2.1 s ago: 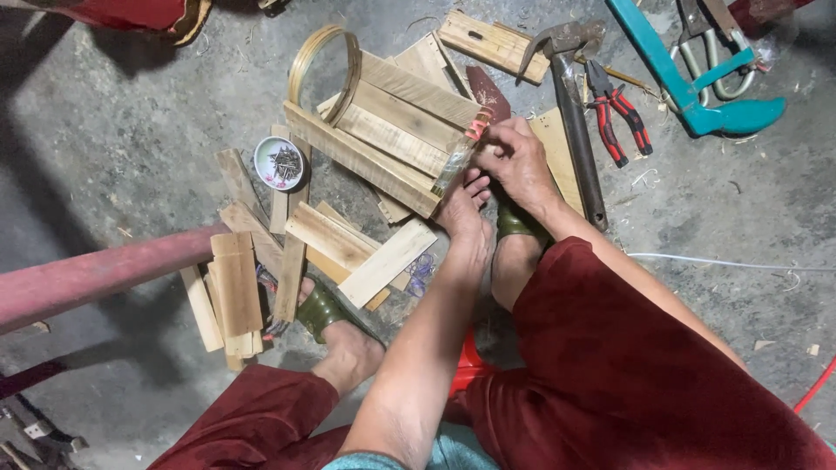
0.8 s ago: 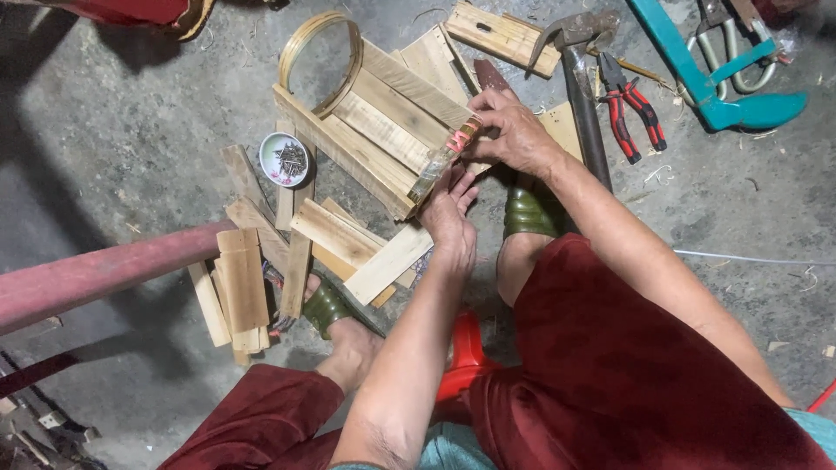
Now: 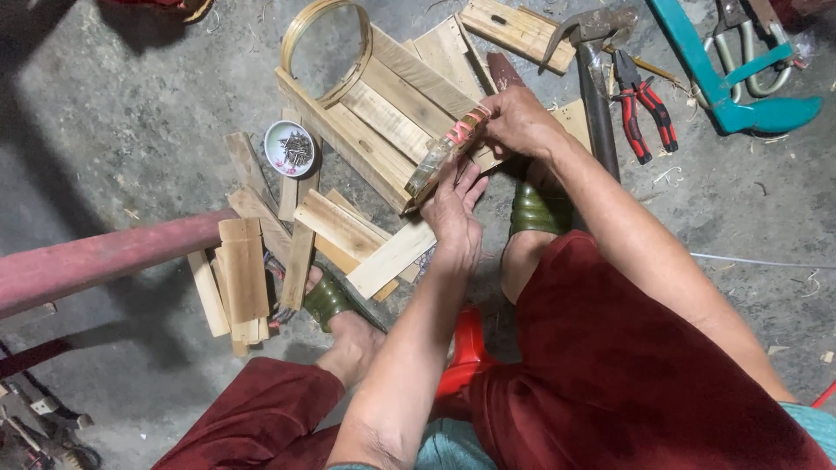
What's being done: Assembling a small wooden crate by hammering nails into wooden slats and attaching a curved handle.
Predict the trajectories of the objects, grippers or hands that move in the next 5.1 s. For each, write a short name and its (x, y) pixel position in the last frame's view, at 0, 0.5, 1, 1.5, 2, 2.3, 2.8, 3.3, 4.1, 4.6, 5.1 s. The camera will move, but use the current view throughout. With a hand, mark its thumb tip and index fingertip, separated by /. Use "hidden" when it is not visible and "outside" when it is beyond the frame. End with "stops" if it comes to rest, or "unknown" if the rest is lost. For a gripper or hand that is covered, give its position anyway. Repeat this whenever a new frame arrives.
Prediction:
wooden slat crate with bamboo hoops: (384, 104) (380, 108) (367, 113) (376, 109) (377, 106) (386, 106) (395, 97) (397, 97) (395, 99) (385, 102) (378, 98)
left hand: (450, 160)/(456, 165) (451, 153)/(450, 162) (438, 150)/(441, 153) (448, 152)/(455, 155) (447, 156)/(453, 162) (449, 161)/(450, 164) (454, 167)/(446, 159) (459, 162)/(462, 163) (456, 159)/(451, 160) (451, 156)/(460, 158) (444, 163)/(450, 158)
right hand: (472, 130)/(472, 135) (467, 135)/(468, 138) (469, 128)/(461, 116) (478, 131)/(466, 127) (477, 135)/(472, 145) (477, 145)/(472, 149) (498, 163)/(485, 126) (487, 154)/(478, 141) (574, 131)/(605, 88) (593, 130)/(608, 71) (480, 135)/(464, 131)

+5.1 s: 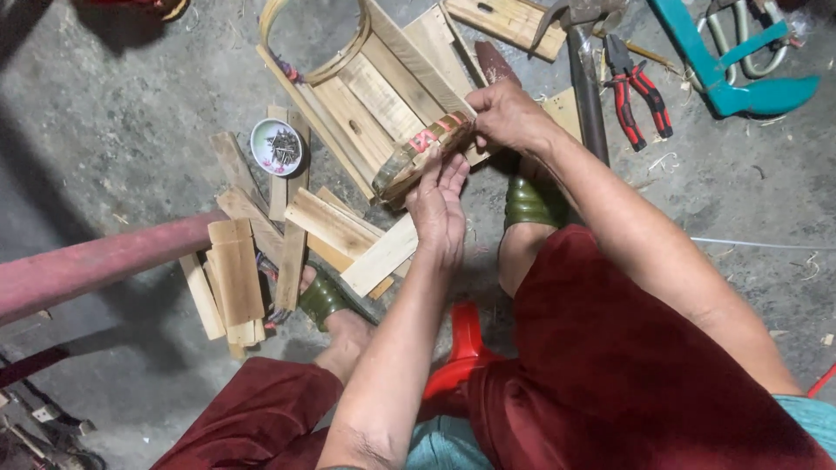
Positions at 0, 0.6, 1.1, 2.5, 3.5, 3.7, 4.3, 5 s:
wooden slat crate with bamboo hoops: (364, 94) (370, 91) (387, 92) (387, 97) (376, 98) (352, 101) (360, 114) (408, 145)
claw hammer: (587, 84) (587, 84) (579, 84) (528, 203) (585, 138) (588, 138) (590, 130) (590, 130)
left hand: (434, 158)/(440, 153) (434, 152)/(432, 160) (444, 154)/(436, 146) (446, 173)/(438, 163) (438, 157)/(436, 156) (419, 154)/(422, 152) (396, 209)/(395, 211) (395, 202)/(380, 217)
right hand: (469, 128)/(453, 125) (472, 119)/(464, 133) (572, 106)/(592, 66) (517, 218)/(520, 195) (579, 145)/(593, 121) (576, 146)/(590, 119) (555, 119)/(580, 84) (502, 83)/(477, 73)

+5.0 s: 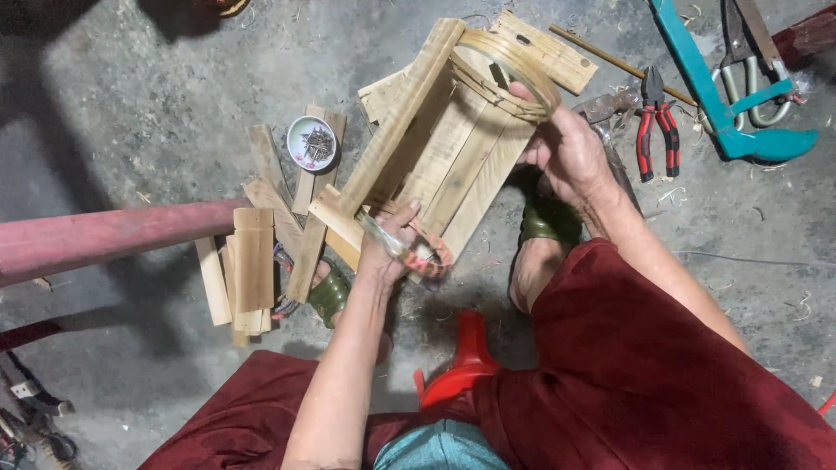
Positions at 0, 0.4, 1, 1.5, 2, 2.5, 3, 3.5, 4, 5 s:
wooden slat crate with bamboo hoops: (447, 146) (443, 144) (448, 141) (464, 145) (489, 150) (518, 176) (361, 119) (461, 155) (459, 180) (431, 241)
left hand: (427, 199)/(410, 212) (402, 190)/(395, 186) (404, 173)/(391, 152) (403, 175)/(392, 166) (425, 173)/(402, 151) (435, 182)/(430, 156) (325, 152)/(325, 148) (384, 171)/(368, 159) (331, 179)/(312, 141) (279, 273)/(270, 216)
right hand: (544, 98)/(518, 88) (539, 93)/(526, 110) (518, 111)/(521, 137) (518, 115)/(512, 93) (568, 117)/(565, 96) (627, 164)/(616, 174) (621, 235)/(659, 209) (613, 182)/(632, 164) (672, 236)/(622, 162) (620, 149)/(579, 109)

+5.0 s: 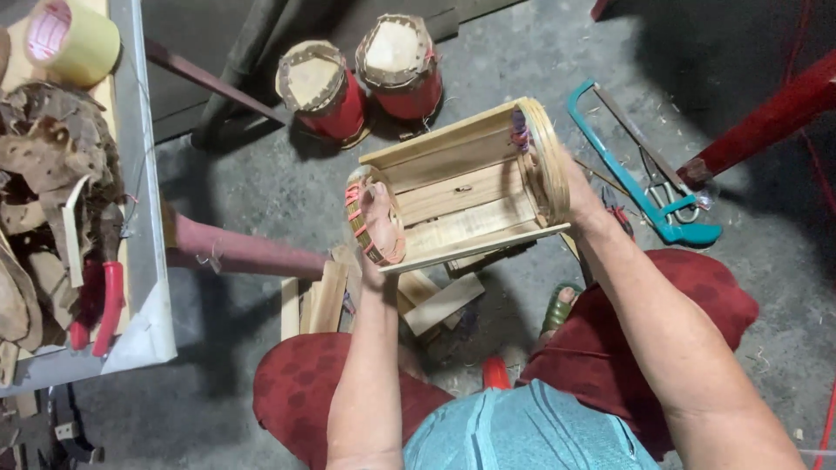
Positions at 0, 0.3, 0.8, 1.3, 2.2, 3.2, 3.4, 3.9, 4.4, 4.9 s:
wooden slat crate with bamboo hoops: (457, 187) (465, 201) (470, 202) (494, 177) (513, 197) (439, 201) (457, 205) (471, 211) (478, 205) (488, 193)
left hand: (382, 184)/(376, 169) (399, 185)/(390, 172) (396, 201)/(395, 193) (384, 187)/(397, 173) (445, 260)/(445, 228) (373, 214)/(372, 213) (394, 215)/(392, 208) (407, 223)/(405, 218) (420, 221)/(417, 215) (457, 238)/(455, 233)
right hand: (541, 141)/(524, 131) (521, 146)/(520, 148) (542, 196)/(514, 167) (516, 164)/(518, 160) (517, 218)/(499, 239) (491, 205)/(493, 214) (515, 190)/(514, 204) (520, 192)/(528, 207) (514, 197)/(524, 197) (466, 230)/(469, 223)

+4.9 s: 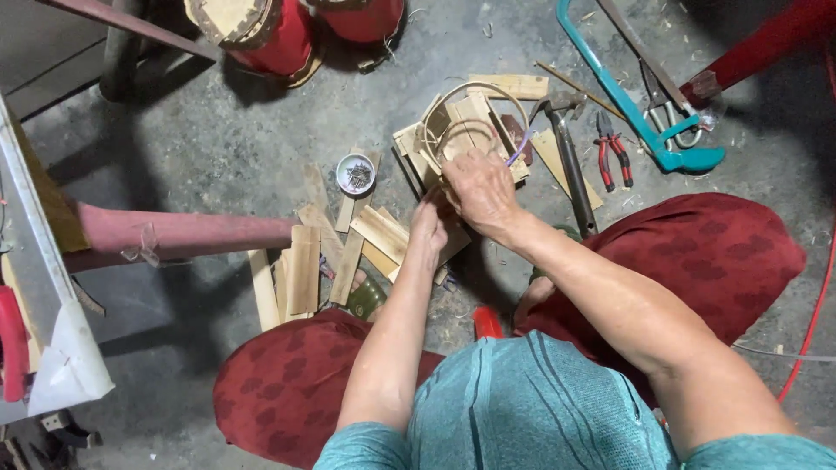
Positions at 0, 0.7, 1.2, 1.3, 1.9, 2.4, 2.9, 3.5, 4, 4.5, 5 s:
wooden slat crate with bamboo hoops: (473, 138) (463, 129) (468, 125) (470, 125) (472, 128) (472, 131) (472, 131) (472, 131) (472, 131) (480, 119) (485, 121)
pale wide wooden slat: (453, 243) (453, 243) (453, 243) (453, 243) (453, 243) (453, 243) (444, 248) (478, 259) (531, 214) (557, 134) (555, 131)
left hand: (439, 190)/(436, 182) (408, 158)/(429, 163) (444, 123)/(417, 102) (446, 122)/(420, 101) (451, 122)/(423, 102) (333, 153)/(323, 152) (431, 270)/(427, 245) (470, 270)/(467, 255) (466, 195)/(409, 138) (516, 171)/(508, 118) (516, 164)/(516, 131)
right hand: (450, 185)/(452, 177) (438, 168)/(439, 132) (496, 133)/(509, 118) (496, 133)/(506, 121) (494, 136)/(510, 121) (582, 108)/(569, 111) (464, 253)/(463, 253) (481, 241)/(485, 248) (528, 213)/(530, 217) (550, 143)/(553, 146) (529, 145)/(536, 139)

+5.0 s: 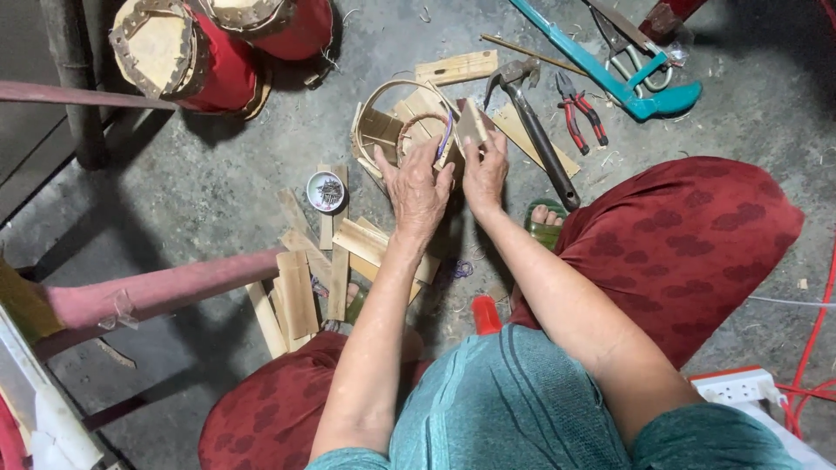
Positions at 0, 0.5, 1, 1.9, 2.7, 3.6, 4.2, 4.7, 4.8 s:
wooden slat crate with bamboo hoops: (408, 133) (407, 134) (405, 133) (399, 139) (387, 142) (376, 142) (375, 143) stops
pale wide wooden slat: (473, 129) (465, 116) (454, 121) (440, 120) (430, 129) (417, 146) (425, 149) (425, 155) (425, 156)
left hand: (453, 167)/(441, 135) (468, 136)/(451, 120) (461, 135)/(450, 121) (397, 141)/(389, 122) (348, 160)/(344, 119) (418, 157)/(418, 142) (424, 154)/(419, 139) (416, 157)/(407, 133) (414, 157)/(406, 136)
right hand: (469, 138)/(475, 130) (462, 143)/(459, 127) (465, 106)/(463, 98) (437, 113)/(436, 100) (424, 124)/(423, 115) (412, 130)/(420, 124) (425, 127)/(421, 121) (469, 118)/(463, 111) (472, 140)/(464, 132)

